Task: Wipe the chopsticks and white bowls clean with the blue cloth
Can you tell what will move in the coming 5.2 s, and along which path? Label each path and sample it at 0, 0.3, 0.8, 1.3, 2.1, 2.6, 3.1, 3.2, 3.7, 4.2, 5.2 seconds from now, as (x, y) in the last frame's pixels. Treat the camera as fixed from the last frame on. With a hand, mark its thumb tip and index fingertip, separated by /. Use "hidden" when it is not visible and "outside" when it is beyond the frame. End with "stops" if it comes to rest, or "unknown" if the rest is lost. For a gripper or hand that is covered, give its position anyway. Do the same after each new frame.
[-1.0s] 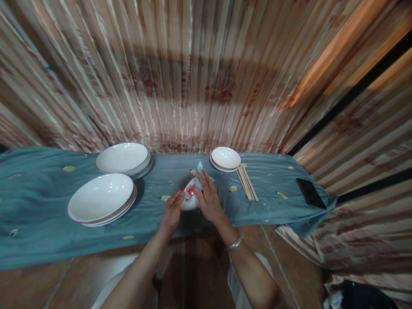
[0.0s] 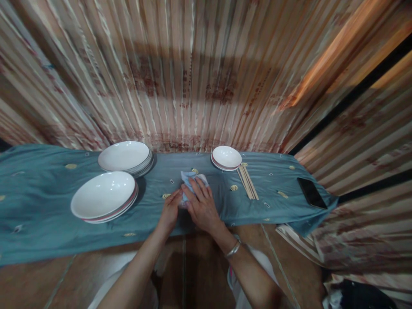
white bowl with red flower pattern: (195, 189) (191, 195) (192, 191) (183, 189) (179, 186) (184, 186) (191, 186) (193, 188) (195, 188) (198, 194) (185, 190)
light blue cloth: (189, 183) (200, 176) (205, 190) (196, 191) (189, 190) (190, 186) (192, 185) (191, 184) (190, 188) (201, 175) (204, 189)
left hand: (184, 193)/(187, 191) (186, 193)/(187, 195) (182, 190)/(182, 191) (173, 185)/(178, 182) (171, 187)/(179, 181) (182, 189)/(185, 185) (188, 193)/(191, 189) (190, 194)/(193, 190) (190, 195)/(193, 192) (192, 196)/(195, 196) (173, 185)/(180, 180)
right hand: (189, 202)/(182, 186) (200, 189)/(198, 173) (208, 181)/(204, 174) (201, 189)/(198, 182) (181, 213)/(187, 193) (189, 199)/(190, 181) (193, 191)/(193, 174) (191, 192)/(190, 175) (193, 193)/(189, 178) (207, 178)/(202, 170) (205, 185)/(202, 180)

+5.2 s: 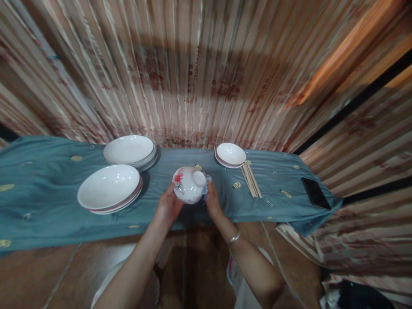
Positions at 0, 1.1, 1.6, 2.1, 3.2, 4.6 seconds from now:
white bowl with red flower pattern: (189, 185) (186, 179) (195, 178) (199, 184) (191, 184) (181, 181)
light blue cloth: (207, 185) (189, 186) (188, 182) (193, 186) hidden (189, 191)
left hand: (176, 180)/(183, 175) (175, 180)/(182, 176) (178, 179)/(186, 179) (186, 184)/(193, 185) (180, 180)/(185, 180) (168, 177)/(177, 171)
right hand: (208, 181)/(205, 175) (189, 209)/(181, 193) (185, 202)/(177, 190) (196, 187)/(194, 171) unknown

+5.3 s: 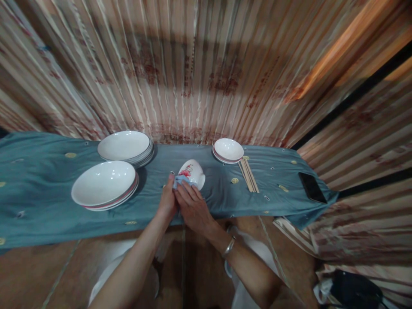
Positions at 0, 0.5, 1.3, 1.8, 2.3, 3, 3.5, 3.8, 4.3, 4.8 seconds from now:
white bowl with red flower pattern: (191, 175) (193, 180) (185, 177) (183, 175) (181, 175) (186, 174) (190, 177) (187, 177) (185, 175) (185, 174)
light blue cloth: (182, 181) (187, 180) (195, 180) (188, 186) (182, 190) (185, 181) (199, 176) (201, 177) (194, 184) (186, 193)
left hand: (173, 173)/(182, 179) (184, 179)/(188, 179) (176, 174)/(182, 172) (172, 173)/(182, 171) (172, 173)/(179, 173) (184, 180)/(185, 178) (184, 178)/(187, 177) (181, 175)/(185, 175) (176, 173)/(182, 173) (175, 173)/(181, 174)
right hand: (181, 204)/(173, 191) (189, 185)/(187, 168) (200, 181)/(198, 174) (194, 191)/(198, 181) (187, 206)/(190, 186) (190, 190)/(190, 171) (206, 175)/(202, 170) (206, 179)/(200, 185) (199, 189)/(197, 192) (194, 196)/(192, 188)

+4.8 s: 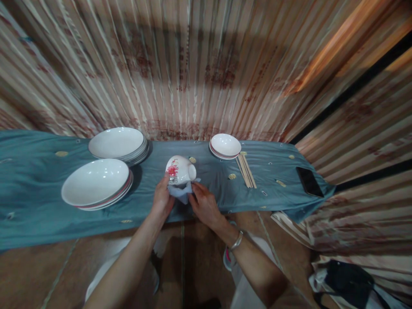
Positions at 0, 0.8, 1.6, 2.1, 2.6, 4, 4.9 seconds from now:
white bowl with red flower pattern: (180, 172) (184, 171) (189, 175) (182, 173) (183, 171) (186, 174) (189, 174)
light blue cloth: (182, 191) (184, 182) (200, 174) (195, 184) (191, 188) (192, 194) (193, 196)
left hand: (170, 170)/(176, 171) (177, 173)/(181, 174) (182, 175)/(184, 175) (174, 171)/(179, 171) (176, 171)/(180, 171) (178, 172)/(184, 172) (180, 172)/(185, 172)
right hand: (190, 194)/(187, 185) (191, 189)/(183, 179) (207, 173)/(200, 167) (198, 186)/(194, 188) (196, 187)/(192, 191) (203, 190)/(195, 178) (205, 193)/(196, 180)

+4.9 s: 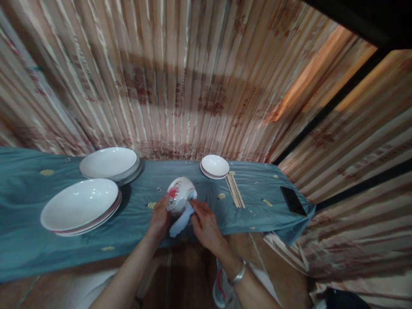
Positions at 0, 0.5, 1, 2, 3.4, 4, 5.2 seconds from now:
white bowl with red flower pattern: (180, 195) (181, 196) (183, 196) (192, 195) (198, 201) stops
light blue cloth: (183, 218) (189, 209) (185, 218) (204, 203) (208, 213) (211, 188) (185, 210)
left hand: (171, 193)/(176, 193) (174, 195)/(178, 195) (173, 195)/(178, 194) (195, 206)/(199, 202) (199, 217)/(179, 192) (200, 217)/(183, 194) (197, 218)/(178, 195)
right hand: (195, 214)/(186, 201) (200, 210)/(193, 196) (198, 213)/(189, 204) (213, 201)/(206, 192) (212, 204)/(210, 209) (211, 190)/(215, 182) (194, 217)/(181, 219)

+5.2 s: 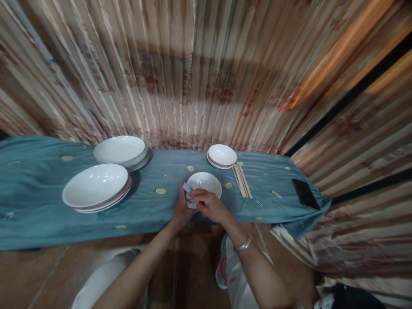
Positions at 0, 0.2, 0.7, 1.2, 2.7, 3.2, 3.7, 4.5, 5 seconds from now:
white bowl with red flower pattern: (204, 187) (204, 188) (204, 188) (208, 180) (222, 152) stops
light blue cloth: (190, 196) (202, 201) (227, 191) (227, 194) (227, 167) (224, 171) (159, 211) (121, 205) (129, 205)
white bowl: (95, 186) (95, 186) (95, 186) (95, 186) (95, 186) (95, 186) (95, 186) (91, 188) (90, 177)
left hand: (202, 204)/(183, 182) (204, 206)/(187, 181) (203, 203)/(189, 181) (210, 194)/(194, 170) (221, 162)/(214, 145) (200, 178)/(187, 161) (85, 179)/(53, 163) unknown
right hand: (199, 203)/(186, 204) (208, 205)/(198, 208) (231, 193)/(224, 193) (230, 185)/(224, 188) (234, 164)/(234, 158) (231, 168)/(225, 163) (160, 197)/(156, 190) (124, 193)/(118, 176) (133, 188)/(131, 173)

